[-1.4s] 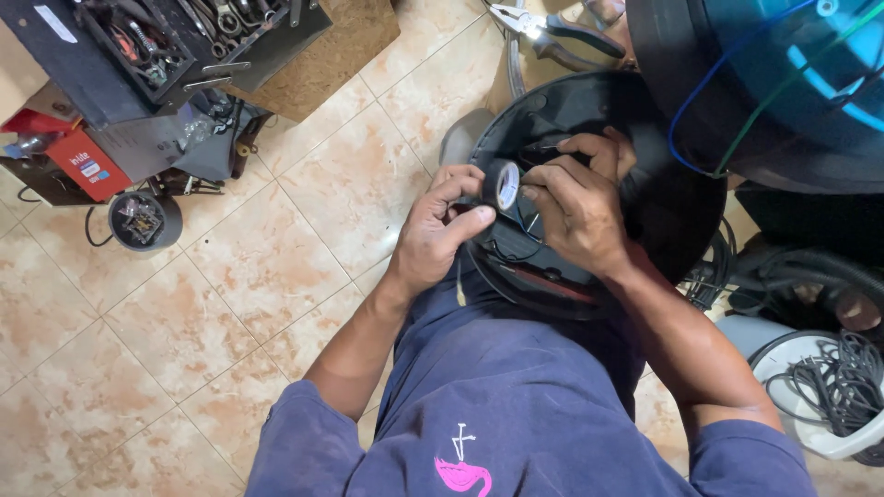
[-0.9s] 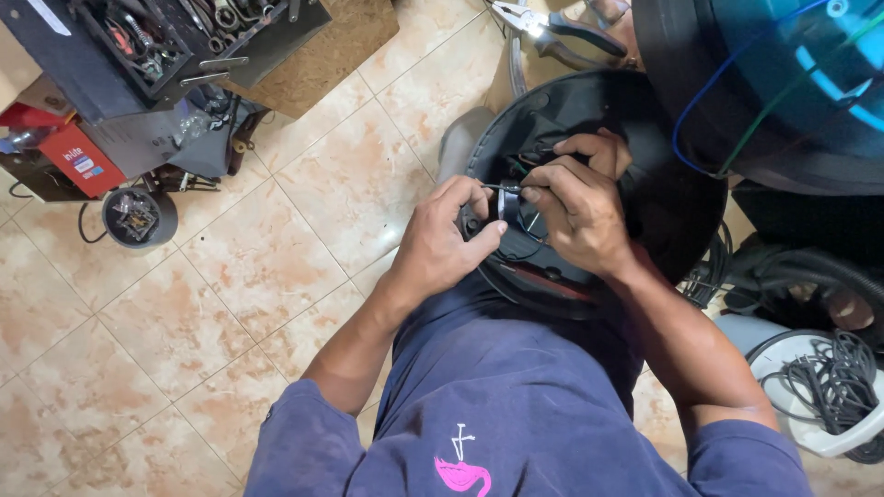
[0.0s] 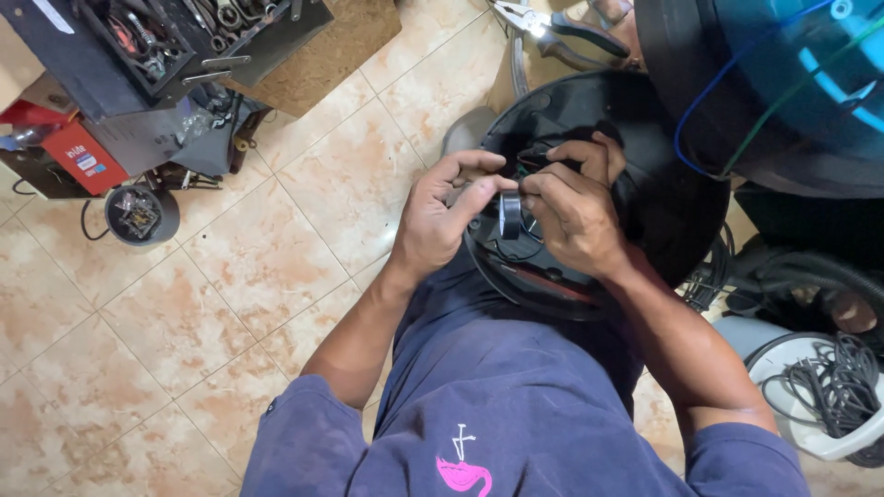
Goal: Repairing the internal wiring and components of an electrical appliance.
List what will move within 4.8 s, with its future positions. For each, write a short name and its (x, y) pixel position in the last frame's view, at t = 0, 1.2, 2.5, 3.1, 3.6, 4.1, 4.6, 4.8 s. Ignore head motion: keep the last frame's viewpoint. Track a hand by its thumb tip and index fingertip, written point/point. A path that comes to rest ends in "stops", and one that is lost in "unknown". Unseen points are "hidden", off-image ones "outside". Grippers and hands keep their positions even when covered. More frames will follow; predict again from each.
black electrical tape roll: (510, 215) (511, 171) (532, 195) (525, 180) (541, 187) (557, 194) (535, 181) (531, 181)
blue and black spliced wire: (517, 191) (520, 198) (538, 201) (533, 207) (548, 201) stops
left hand: (497, 186)/(509, 159) (516, 202)/(510, 202) (521, 212)/(521, 223) (532, 217)/(525, 226) (527, 216)/(530, 226) (536, 214)/(532, 213) stops
right hand: (518, 193)/(522, 191) (525, 182)/(546, 124) (540, 217)/(554, 197) (536, 221)/(547, 136) (561, 220)/(559, 211) (549, 217)/(549, 208) (544, 205)/(563, 183) (545, 206)/(543, 169)

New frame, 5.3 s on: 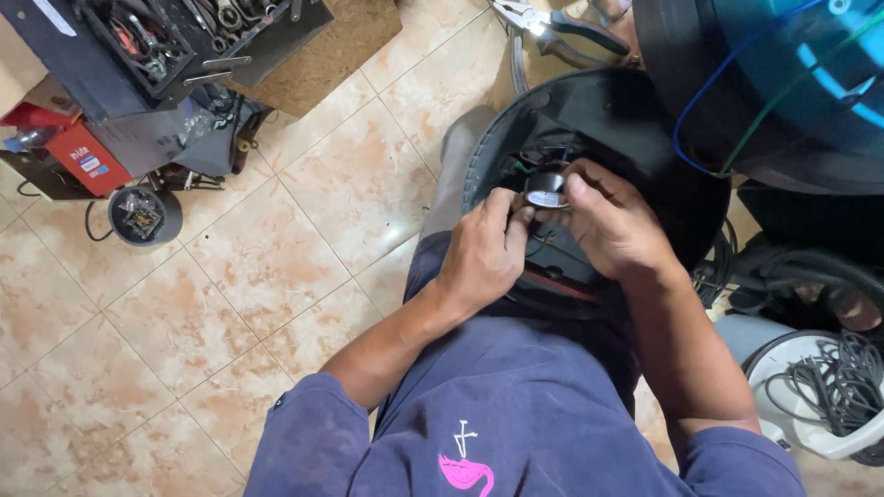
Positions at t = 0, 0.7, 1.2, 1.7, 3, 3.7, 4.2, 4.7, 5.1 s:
black electrical tape roll: (547, 189) (528, 188) (554, 194) hidden (551, 184) (542, 185) (535, 186) (524, 179) (525, 171)
blue and black spliced wire: (528, 204) (552, 201) (538, 206) (546, 194) (550, 193) (549, 203) (548, 202) (541, 202) (544, 188)
left hand: (529, 211)/(522, 215) (542, 215)/(540, 230) (527, 206)/(530, 219) (543, 207)/(530, 209) (545, 200)/(540, 200) (543, 214)/(546, 218) (547, 217)/(549, 219) (541, 215)/(525, 189) (534, 191)/(528, 182)
right hand: (570, 175)/(558, 179) (556, 206)/(571, 176) (586, 194)/(561, 204) (569, 205)/(559, 213) (548, 211)/(550, 202) (552, 205)/(556, 203) (554, 199)/(536, 192) (540, 204)/(539, 188) (543, 187)/(541, 189)

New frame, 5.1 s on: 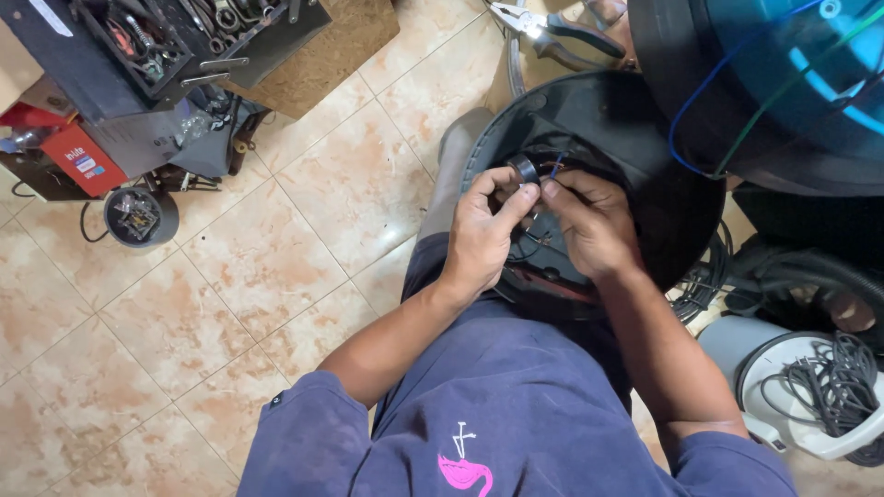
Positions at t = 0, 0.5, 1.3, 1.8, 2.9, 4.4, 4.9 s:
black electrical tape roll: (525, 171) (525, 177) (553, 215) (552, 225) (524, 185) (544, 222) (549, 226)
left hand: (534, 191)/(528, 182) (524, 201)/(526, 196) (528, 211)/(532, 206) (527, 209)/(528, 218) (541, 211)/(521, 205) (516, 216)/(538, 214) (522, 212)/(520, 211)
right hand: (543, 187)/(541, 189) (556, 178)/(559, 177) (570, 200)/(554, 167) (565, 217)/(553, 170) (551, 188)/(552, 187) (551, 200)/(546, 184) (555, 227)/(556, 192)

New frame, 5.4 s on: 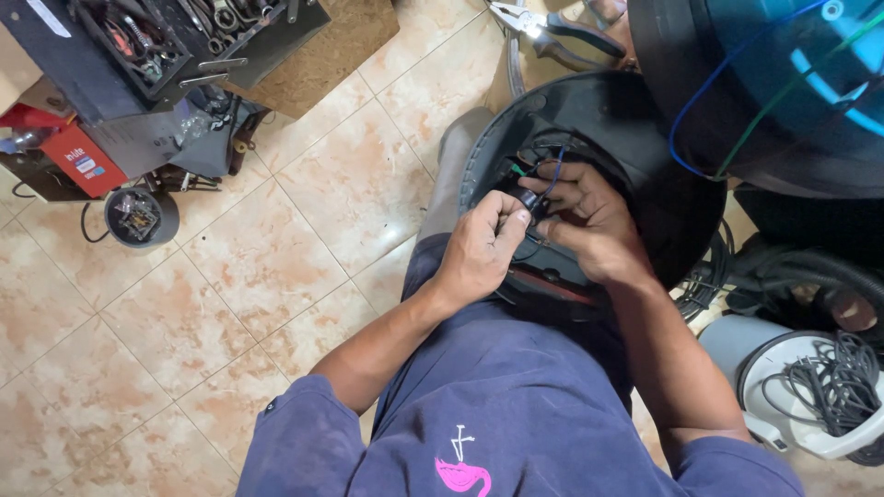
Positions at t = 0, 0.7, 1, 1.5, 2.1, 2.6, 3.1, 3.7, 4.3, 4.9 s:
black electrical tape roll: (532, 202) (520, 185) (519, 174) (550, 216) (521, 189) (524, 186) (539, 239) (559, 229) (580, 224) (585, 218)
blue and black spliced wire: (548, 191) (548, 196) (551, 194) (561, 188) (546, 202) (546, 202) (560, 187) (551, 199) (555, 203) (563, 205)
left hand: (524, 216)/(525, 225) (537, 211)/(518, 203) (531, 190)/(525, 200) (541, 243)/(545, 235) (513, 223)/(493, 191) (511, 204)/(510, 169) (533, 228)/(566, 226) (539, 213)/(541, 208) (547, 214)/(546, 217) (559, 209)/(553, 218)
right hand: (538, 235)/(545, 172) (542, 199)/(550, 184) (543, 194)/(553, 181) (550, 191)/(561, 185) (545, 195)/(555, 184) (544, 203)/(550, 189) (548, 198)/(552, 183) (554, 204)/(554, 183) (553, 227)/(561, 216) (558, 222)/(567, 230)

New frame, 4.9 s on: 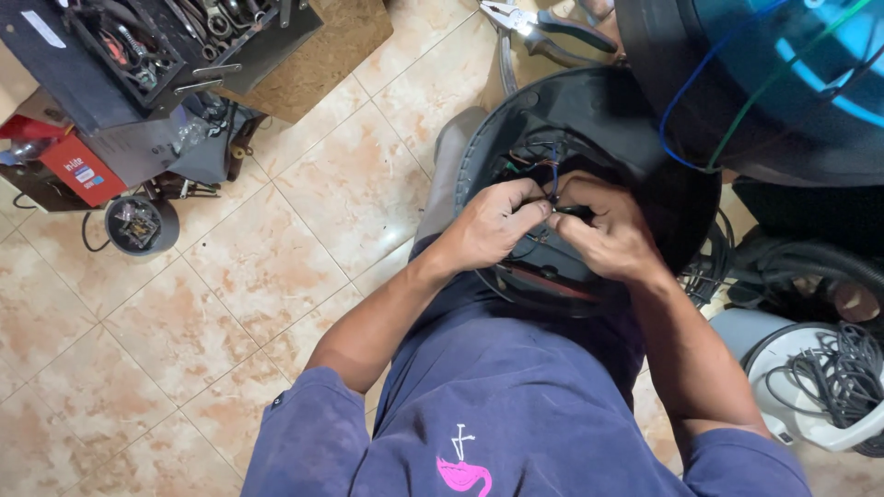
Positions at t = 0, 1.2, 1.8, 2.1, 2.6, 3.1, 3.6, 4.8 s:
black electrical tape roll: (575, 214) (579, 252) (588, 246) stops
blue and black spliced wire: (554, 202) (519, 160) (516, 162) (524, 167) (523, 188) (580, 193) (549, 156) (536, 152)
left hand: (550, 206)/(545, 216) (514, 160)/(525, 171) (523, 147)/(531, 161) (531, 165)/(528, 172) (513, 158)/(531, 170) (492, 151)/(490, 151) (484, 151)/(479, 153) (487, 144)/(478, 140)
right hand: (549, 219)/(558, 227) (572, 266)/(575, 238) (515, 273)/(513, 258) (534, 273)/(527, 256) (562, 290)/(552, 279) (622, 274)/(610, 251) (528, 191)/(528, 185) (517, 182)/(520, 187)

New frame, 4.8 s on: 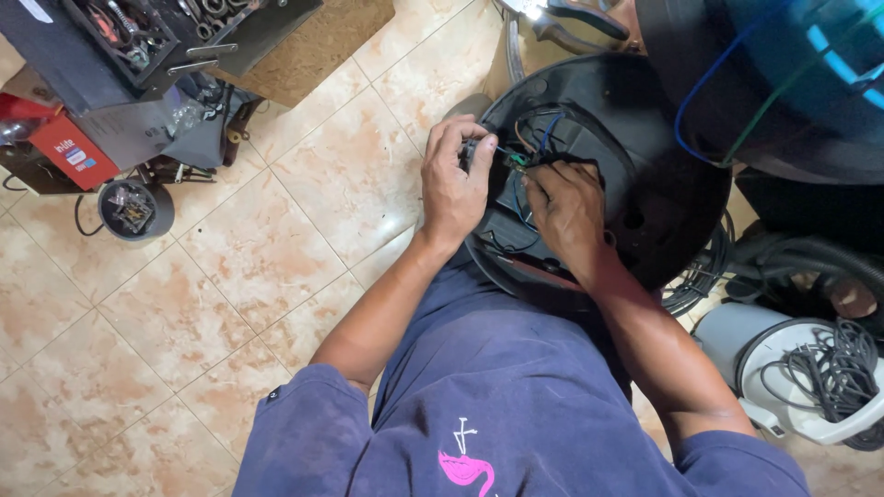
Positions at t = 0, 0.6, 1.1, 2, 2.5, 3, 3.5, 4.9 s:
blue and black spliced wire: (544, 146) (544, 143) (549, 145) (562, 130) stops
thin brown wire: (519, 130) (519, 130) (519, 130) (543, 134) (547, 140) stops
left hand: (495, 138)/(485, 134) (495, 140)/(486, 140) (490, 141)/(481, 146) (518, 151)/(523, 141) (509, 148)/(517, 139) (523, 153)/(524, 136) (551, 175)/(543, 161) (545, 175)/(550, 166)
right hand: (523, 177)/(526, 183) (520, 170)/(523, 181) (527, 181)/(530, 184) (552, 162)/(550, 158) (558, 170)/(555, 165) (558, 173)/(557, 168) (559, 170)/(554, 166) (555, 182)/(555, 190)

